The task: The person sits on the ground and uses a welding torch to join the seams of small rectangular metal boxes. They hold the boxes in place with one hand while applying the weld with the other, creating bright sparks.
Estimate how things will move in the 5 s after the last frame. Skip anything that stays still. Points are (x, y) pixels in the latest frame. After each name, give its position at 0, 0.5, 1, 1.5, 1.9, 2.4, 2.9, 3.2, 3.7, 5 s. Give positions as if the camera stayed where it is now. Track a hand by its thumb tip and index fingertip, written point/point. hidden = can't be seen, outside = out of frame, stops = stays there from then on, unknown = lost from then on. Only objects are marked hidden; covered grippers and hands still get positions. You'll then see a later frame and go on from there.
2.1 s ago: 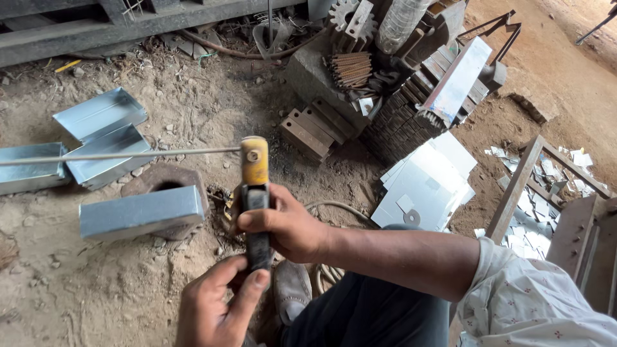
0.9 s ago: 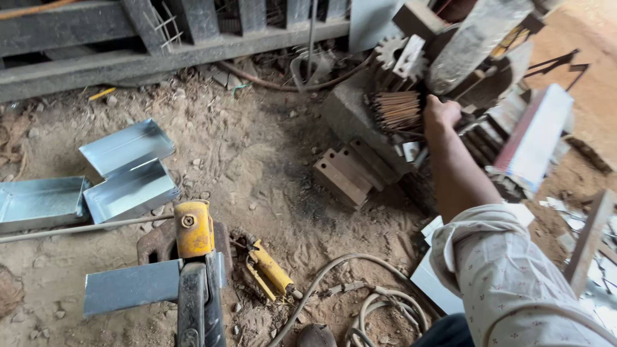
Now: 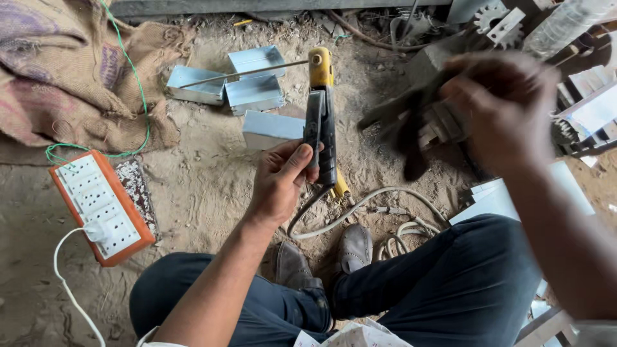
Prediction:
yellow and black welding electrode holder with rod: (320, 111) (336, 122) (336, 128) (340, 130) (335, 130) (317, 140) (297, 147) (291, 145) (299, 140) (300, 146)
dark worn work glove: (424, 120) (352, 160) (361, 185) (365, 183) (335, 179) (321, 185) (291, 162) (286, 161) (286, 162) (294, 160)
left hand: (306, 153)/(319, 154) (313, 172)/(331, 171) (313, 176)/(330, 173) (312, 179)/(330, 177) (312, 180)/(327, 179) (287, 185)/(299, 188) (258, 180)/(265, 187) (242, 178)/(252, 180) (236, 188)/(240, 186) (282, 184)/(280, 171)
right hand: (459, 90)/(460, 80) (362, 169)/(382, 140) (362, 169)/(355, 166) (358, 169)/(340, 173) (357, 173)/(360, 141) (334, 176)/(338, 173) (305, 158)/(292, 152) (288, 174)/(297, 154) (293, 171)/(305, 158) (279, 168)/(302, 152)

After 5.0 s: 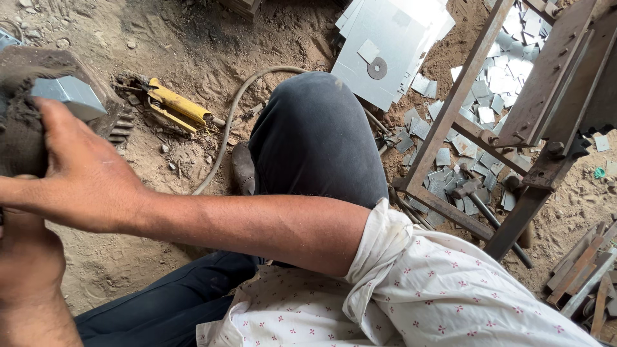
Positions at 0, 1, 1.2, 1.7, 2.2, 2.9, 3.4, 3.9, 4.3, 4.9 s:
dark worn work glove: (21, 135) (25, 151) (21, 146) (32, 161) (51, 168) (60, 166) (60, 167) (59, 167) (58, 169) (55, 173)
left hand: (38, 184)/(22, 163) (32, 185)/(50, 170) (20, 184)/(43, 173) (6, 188)/(9, 172) (26, 189)/(40, 180) (33, 190)/(52, 192) (35, 193)/(56, 202) (38, 194)/(54, 198) (34, 182)/(35, 173) (33, 181)/(8, 165)
right hand: outside/(39, 105) outside/(50, 140) outside/(37, 119) (399, 86)/(399, 95) (372, 142)/(384, 146) (381, 146)/(378, 148) (375, 137)/(375, 140) (383, 144)/(376, 142) (390, 138)/(403, 134) (392, 127)/(407, 129)

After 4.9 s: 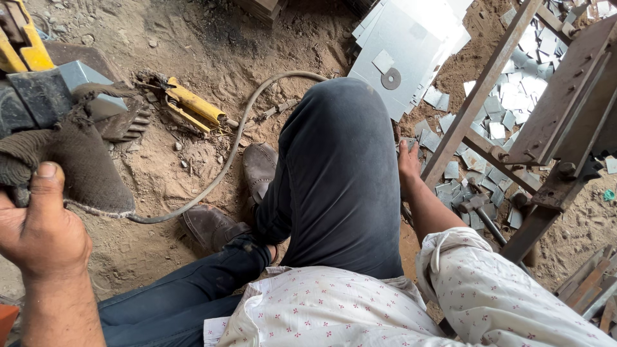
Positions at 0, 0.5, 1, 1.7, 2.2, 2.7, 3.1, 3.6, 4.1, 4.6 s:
dark worn work glove: (77, 164) (70, 166) (72, 166) (72, 167) (65, 168) (67, 169) (71, 167) (71, 166) (67, 166) (69, 162)
small square sheet-metal scrap: (409, 145) (406, 146) (407, 144) hidden hidden hidden hidden hidden (435, 109) hidden
left hand: (56, 170)/(34, 153) (48, 168)/(32, 149) (49, 175)/(51, 166) (50, 171)/(32, 153) (37, 168)/(47, 152) (45, 178)/(52, 181) (46, 178)/(47, 172) (48, 171)/(36, 155) (42, 170)/(47, 148) (46, 165)/(42, 143)
right hand: (405, 139)/(419, 142) (413, 151)/(411, 132) (397, 151)/(402, 136) (402, 147)/(403, 133) (408, 138)/(400, 134) (405, 142)/(405, 134) (393, 149)/(398, 138) (394, 143)/(397, 138) (438, 119)/(446, 114) (406, 105)/(410, 92)

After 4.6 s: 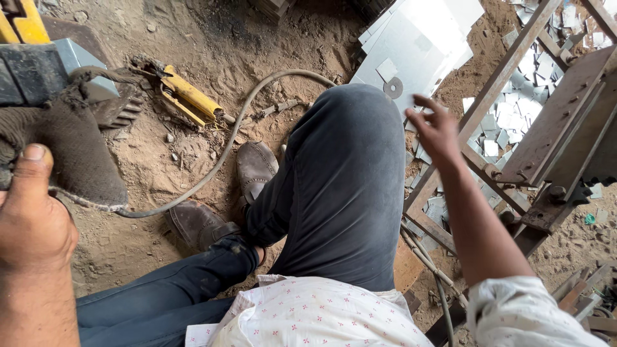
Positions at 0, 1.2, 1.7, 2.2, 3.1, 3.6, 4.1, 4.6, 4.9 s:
yellow and black welding electrode holder with rod: (29, 73) (164, 91) (276, 118) (280, 126) (294, 128) (292, 128) (278, 132) stops
dark worn work glove: (67, 152) (165, 148) (251, 165) (259, 169) (263, 165) (263, 164) (256, 172) stops
left hand: (42, 155)/(39, 131) (164, 157)/(92, 115) (39, 122)/(11, 96) (35, 119)/(21, 101) (29, 120)/outside stops
right hand: (411, 114)/(416, 101) (143, 144)/(166, 109) (247, 167)/(267, 106) (252, 170)/(273, 130) (265, 164)/(283, 132) (263, 162)/(283, 134) (251, 171)/(267, 140) stops

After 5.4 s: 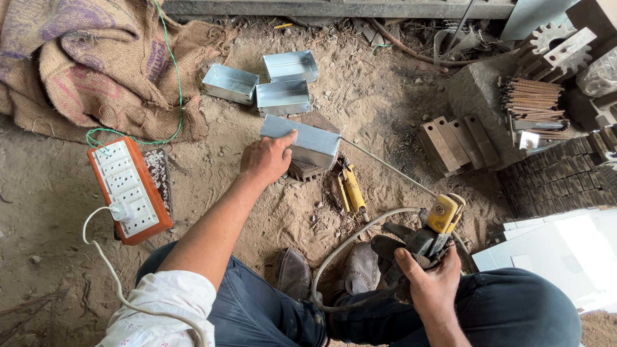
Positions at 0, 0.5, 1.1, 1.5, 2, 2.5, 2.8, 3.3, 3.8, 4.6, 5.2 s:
dark worn work glove: (397, 254) (397, 254) (400, 246) (400, 238) (402, 233) (400, 235) (399, 238) (398, 244) stops
right hand: (399, 250)/(419, 239) (399, 249)/(419, 240) (405, 248)/(427, 233) (403, 235)/(428, 220) (404, 235)/(430, 222) (408, 238)/(435, 225) (406, 240)/(433, 224) (402, 243)/(419, 233) (396, 246)/(415, 235) stops

